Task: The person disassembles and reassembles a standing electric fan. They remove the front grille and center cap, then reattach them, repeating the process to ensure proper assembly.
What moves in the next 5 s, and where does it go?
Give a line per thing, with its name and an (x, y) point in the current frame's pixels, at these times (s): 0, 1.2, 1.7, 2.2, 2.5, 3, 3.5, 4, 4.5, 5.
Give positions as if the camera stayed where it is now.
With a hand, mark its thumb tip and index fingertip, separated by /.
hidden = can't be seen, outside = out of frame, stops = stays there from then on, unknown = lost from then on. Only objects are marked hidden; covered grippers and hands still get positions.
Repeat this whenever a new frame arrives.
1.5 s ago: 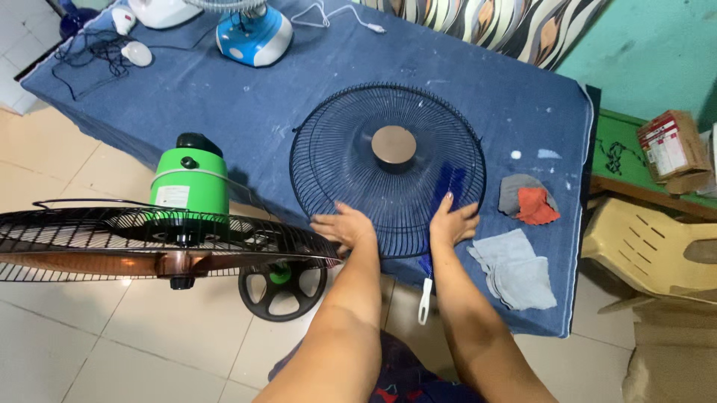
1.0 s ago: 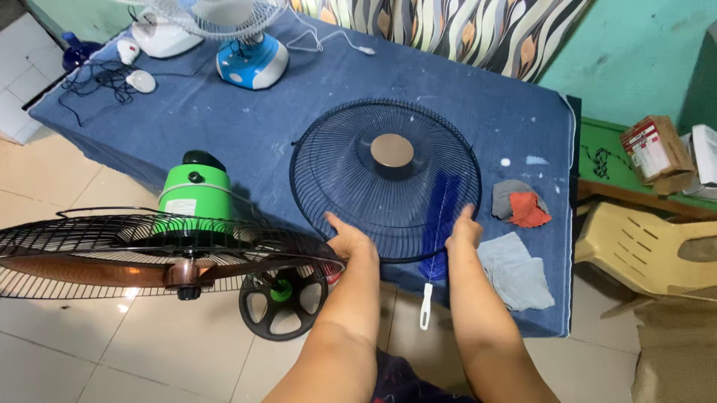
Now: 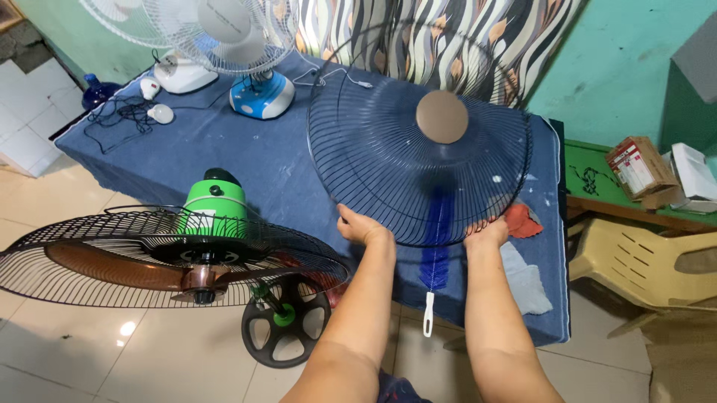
black wire front fan grille with bronze center cap: (426, 132) (515, 107) (496, 86) (274, 47) (109, 59) (9, 167) (65, 250) (156, 237) (200, 249) (212, 260)
left hand: (336, 206)/(348, 206) (243, 146)/(254, 133) (128, 152)/(150, 128) outside outside outside outside outside outside/(24, 286) outside/(52, 285)
right hand: (504, 214)/(493, 221) (623, 251)/(591, 205) (632, 236)/(586, 217) (555, 219)/(531, 187) (516, 243)/(489, 194) (417, 320)/(402, 268) (370, 344)/(369, 287) (352, 318)/(346, 284) (361, 298)/(353, 278) (365, 294)/(357, 272)

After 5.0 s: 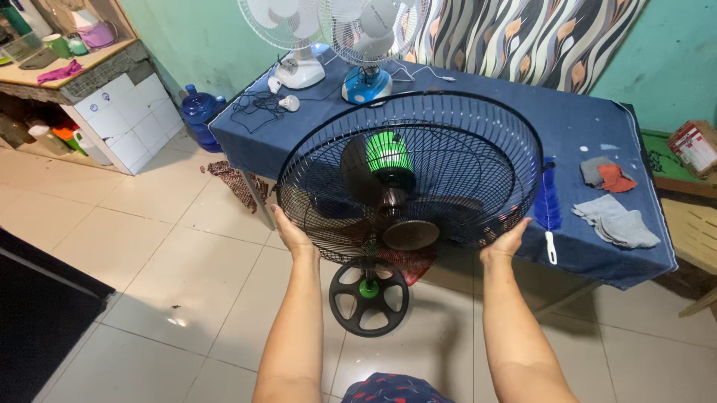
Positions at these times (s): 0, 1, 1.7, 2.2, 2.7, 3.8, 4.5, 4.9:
black wire front fan grille with bronze center cap: (410, 188) (402, 198) (399, 202) (398, 201) (398, 202) (396, 201) (407, 197) (407, 197)
left hand: (273, 207)/(283, 208) (277, 214)/(290, 207) (275, 213)/(291, 206) (275, 212)/(291, 208) (276, 210)/(292, 205) (275, 209)/(288, 206) (258, 195)/(287, 187) (270, 194)/(291, 193)
right hand: (531, 219)/(510, 210) (507, 216)/(492, 208) (504, 220)/(489, 212) (503, 219)/(489, 211) (503, 221)/(488, 213) (523, 187)/(506, 181) (530, 185)/(513, 179) (546, 186)/(511, 181)

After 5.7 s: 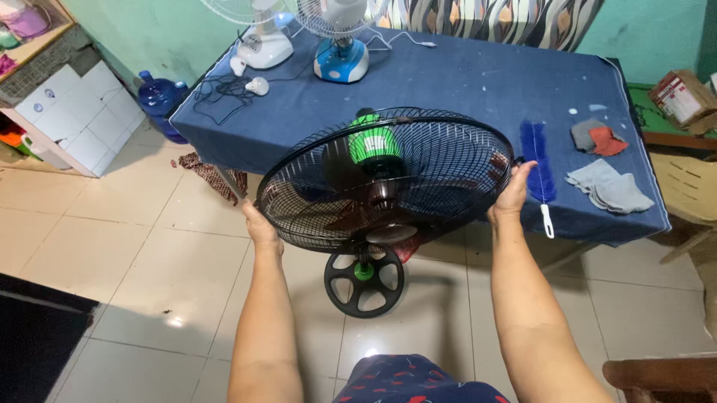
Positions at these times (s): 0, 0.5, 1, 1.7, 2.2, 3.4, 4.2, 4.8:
right hand: (538, 164)/(503, 155) (523, 156)/(497, 155) (524, 152)/(493, 154) (526, 150)/(485, 155) (520, 149)/(480, 160) (515, 147)/(481, 151) (512, 165)/(508, 158) (506, 131)/(495, 115)

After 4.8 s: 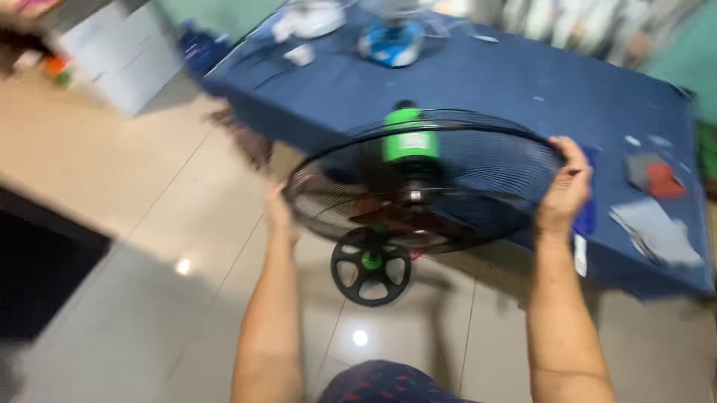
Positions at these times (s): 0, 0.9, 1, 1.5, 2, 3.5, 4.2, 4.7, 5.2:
black wire front fan grille with bronze center cap: (423, 195) (414, 202) (417, 204) (412, 202) (409, 204) (438, 199) (425, 206) stops
left hand: (274, 182)/(279, 172) (262, 188)/(284, 186) (262, 189)/(287, 186) (262, 189)/(284, 184) (266, 185)/(287, 179) (281, 180)/(304, 174) (286, 161)/(313, 176) (273, 153)/(298, 160) (289, 158)/(307, 164)
right hand: (572, 166)/(561, 143) (555, 186)/(576, 157) (566, 190)/(583, 171) (573, 186)/(560, 183) (570, 186)/(565, 183) (588, 185)/(577, 179) (597, 166)/(546, 167) (581, 151)/(538, 165) (603, 161)/(552, 165)

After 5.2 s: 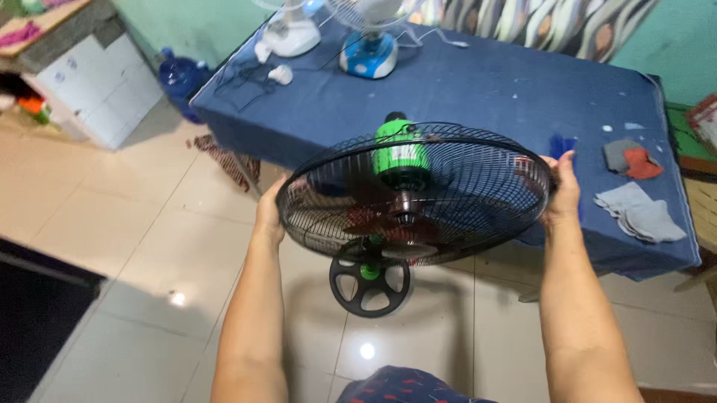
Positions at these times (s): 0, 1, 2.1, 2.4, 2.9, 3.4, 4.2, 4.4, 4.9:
black wire front fan grille with bronze center cap: (413, 207) (404, 208) (409, 188) (410, 200) (410, 191) (406, 192) (398, 186) (396, 184) (408, 190)
left hand: (280, 173)/(298, 177) (261, 210)/(284, 201) (263, 206)/(282, 191) (263, 215)/(286, 198) (295, 221)/(316, 207) (310, 231)/(327, 219) (322, 234)/(339, 223) (322, 233)/(339, 222) (319, 238)/(334, 226)
right hand: (576, 151)/(531, 158) (555, 213)/(526, 190) (548, 182)/(517, 178) (540, 206)/(509, 197) (508, 215)/(486, 203) (499, 228)/(484, 214) (467, 237)/(456, 224) (465, 236)/(454, 223) (471, 231)/(453, 220)

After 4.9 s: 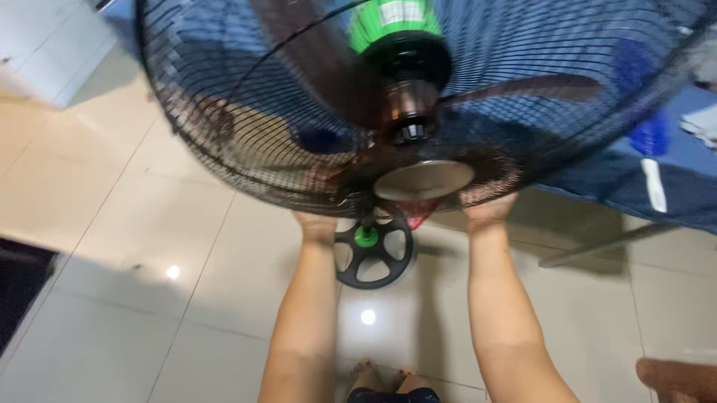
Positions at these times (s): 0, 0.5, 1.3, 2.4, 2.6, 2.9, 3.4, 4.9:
black wire front fan grille with bronze center cap: (420, 101) (430, 99) (401, 95) (406, 107) (398, 105) (400, 104) (400, 107) (442, 100)
left hand: (292, 180)/(314, 162) (320, 185)/(333, 184) (278, 176)/(302, 155) (282, 183)/(308, 160) (245, 179)/(284, 148) (187, 181)/(229, 111) (191, 179)/(221, 115) (328, 177)/(341, 167)
right hand: (515, 160)/(487, 146) (506, 153)/(485, 136) (550, 172)/(509, 139) (541, 193)/(517, 155) (549, 194)/(522, 151) (547, 191)/(524, 157) (544, 183)/(521, 149) unknown

